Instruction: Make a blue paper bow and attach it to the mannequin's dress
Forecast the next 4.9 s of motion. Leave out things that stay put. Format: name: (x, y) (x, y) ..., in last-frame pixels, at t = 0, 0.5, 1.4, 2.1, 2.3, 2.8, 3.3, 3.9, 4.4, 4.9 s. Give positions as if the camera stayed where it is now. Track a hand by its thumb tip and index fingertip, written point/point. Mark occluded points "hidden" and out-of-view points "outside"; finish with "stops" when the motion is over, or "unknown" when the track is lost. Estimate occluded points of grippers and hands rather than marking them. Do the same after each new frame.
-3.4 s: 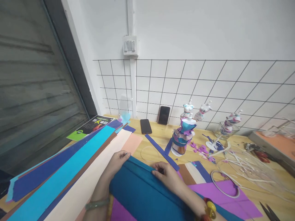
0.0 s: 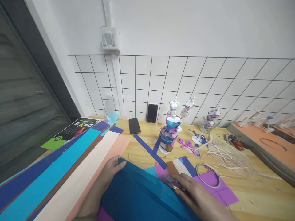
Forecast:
large teal paper sheet: (143, 198) (140, 196) (136, 200) (135, 201) (135, 202) (135, 201) (134, 202) stops
black and yellow snips: (173, 184) (163, 176) (156, 176) (153, 176) (153, 176) (150, 176) (148, 175) (147, 174) (146, 173) (143, 171)
right hand: (178, 189)/(168, 179) (168, 184)/(158, 170) (161, 183)/(153, 170) (161, 186)/(154, 172) (160, 187)/(154, 173) (160, 186)/(153, 173) (158, 183)/(151, 170) (157, 182)/(150, 170) (159, 180)/(150, 169) (159, 176)/(146, 166)

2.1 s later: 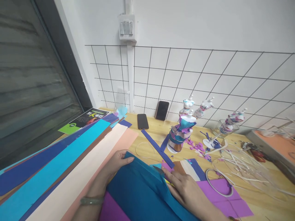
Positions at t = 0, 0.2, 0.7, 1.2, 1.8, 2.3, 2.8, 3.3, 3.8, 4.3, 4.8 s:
black and yellow snips: (163, 173) (163, 173) (161, 173) (159, 170) (157, 169) (157, 168) (153, 166) (153, 166) (151, 164) (149, 164) (149, 164)
right hand: (168, 184)/(161, 169) (167, 184)/(161, 170) (167, 183)/(160, 170) (165, 180)/(158, 167) (164, 179)/(157, 166) (166, 177)/(157, 165) (166, 174)/(153, 161) (165, 174)/(153, 163) (161, 171)/(151, 162) (158, 170)/(149, 160) (157, 171)/(149, 161)

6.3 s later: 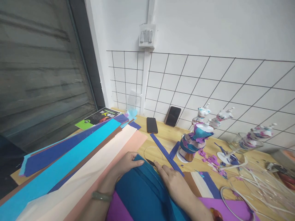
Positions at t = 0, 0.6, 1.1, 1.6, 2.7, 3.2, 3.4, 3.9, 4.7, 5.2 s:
large teal paper sheet: (146, 194) (145, 193) (144, 192) (144, 192) (144, 192) (143, 191) (143, 190) (146, 190) (182, 203) (181, 203)
black and yellow snips: (154, 165) (152, 164) (150, 163) (149, 162) (147, 160) (146, 159) (146, 159) (152, 158) outside outside
left hand: (145, 163)/(148, 162) (145, 163)/(149, 161) (145, 163)/(149, 161) (146, 163)/(149, 162) (145, 163)/(148, 164) (145, 164)/(147, 165) (145, 164)/(148, 163) (146, 162)/(149, 160) (147, 156)/(144, 157) unknown
right hand: (163, 174)/(154, 162) (164, 173)/(153, 162) (162, 173)/(151, 160) (162, 171)/(149, 159) (160, 170)/(146, 156) (159, 170)/(146, 156) (158, 169)/(146, 157) (154, 164)/(152, 152) outside outside

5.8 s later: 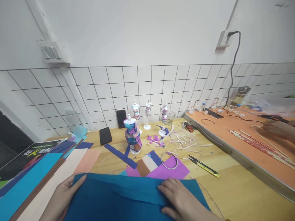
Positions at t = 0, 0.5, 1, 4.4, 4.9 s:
large teal paper sheet: (134, 198) (137, 211) outside outside outside
narrow teal paper strip: hidden (136, 185) (176, 178) (117, 204) (108, 191)
left hand: (90, 174)/(91, 177) (76, 180)/(86, 186) (112, 206)/(114, 199) unknown
right hand: (165, 203)/(159, 190) (179, 173)/(173, 175) (191, 175)/(192, 184) (177, 183)/(171, 184) (154, 211)/(164, 217)

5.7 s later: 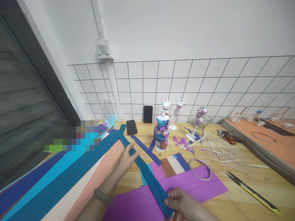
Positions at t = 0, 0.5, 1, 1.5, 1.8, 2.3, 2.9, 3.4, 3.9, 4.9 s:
narrow teal paper strip: (144, 168) (143, 167) (142, 164) (141, 162) (140, 161) (135, 152) stops
long dark blue paper strip: (147, 150) (147, 150) (147, 150) (146, 149) (146, 148) (149, 162) (147, 168) (148, 162) (154, 165) (148, 172)
left hand: (138, 150)/(135, 144) (147, 165)/(143, 154) (144, 163)/(143, 154) (150, 176)/(146, 160) (151, 177)/(146, 160) (145, 159)/(150, 161) (151, 167)/(150, 160) (151, 165)/(149, 162) (147, 173)/(151, 172) (142, 164)/(149, 163)
right hand: (161, 201)/(167, 212) (161, 212)/(167, 219) unknown

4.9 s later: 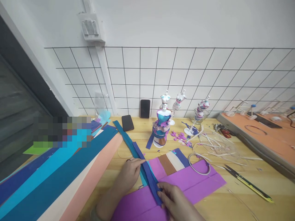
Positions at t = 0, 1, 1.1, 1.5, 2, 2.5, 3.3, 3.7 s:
right hand: (157, 191)/(156, 198) (160, 194)/(160, 189) (160, 194)/(160, 190) (158, 192)/(163, 199) (157, 193)/(160, 197) (159, 197)/(152, 194) (157, 198)/(151, 189) (157, 195)/(154, 188)

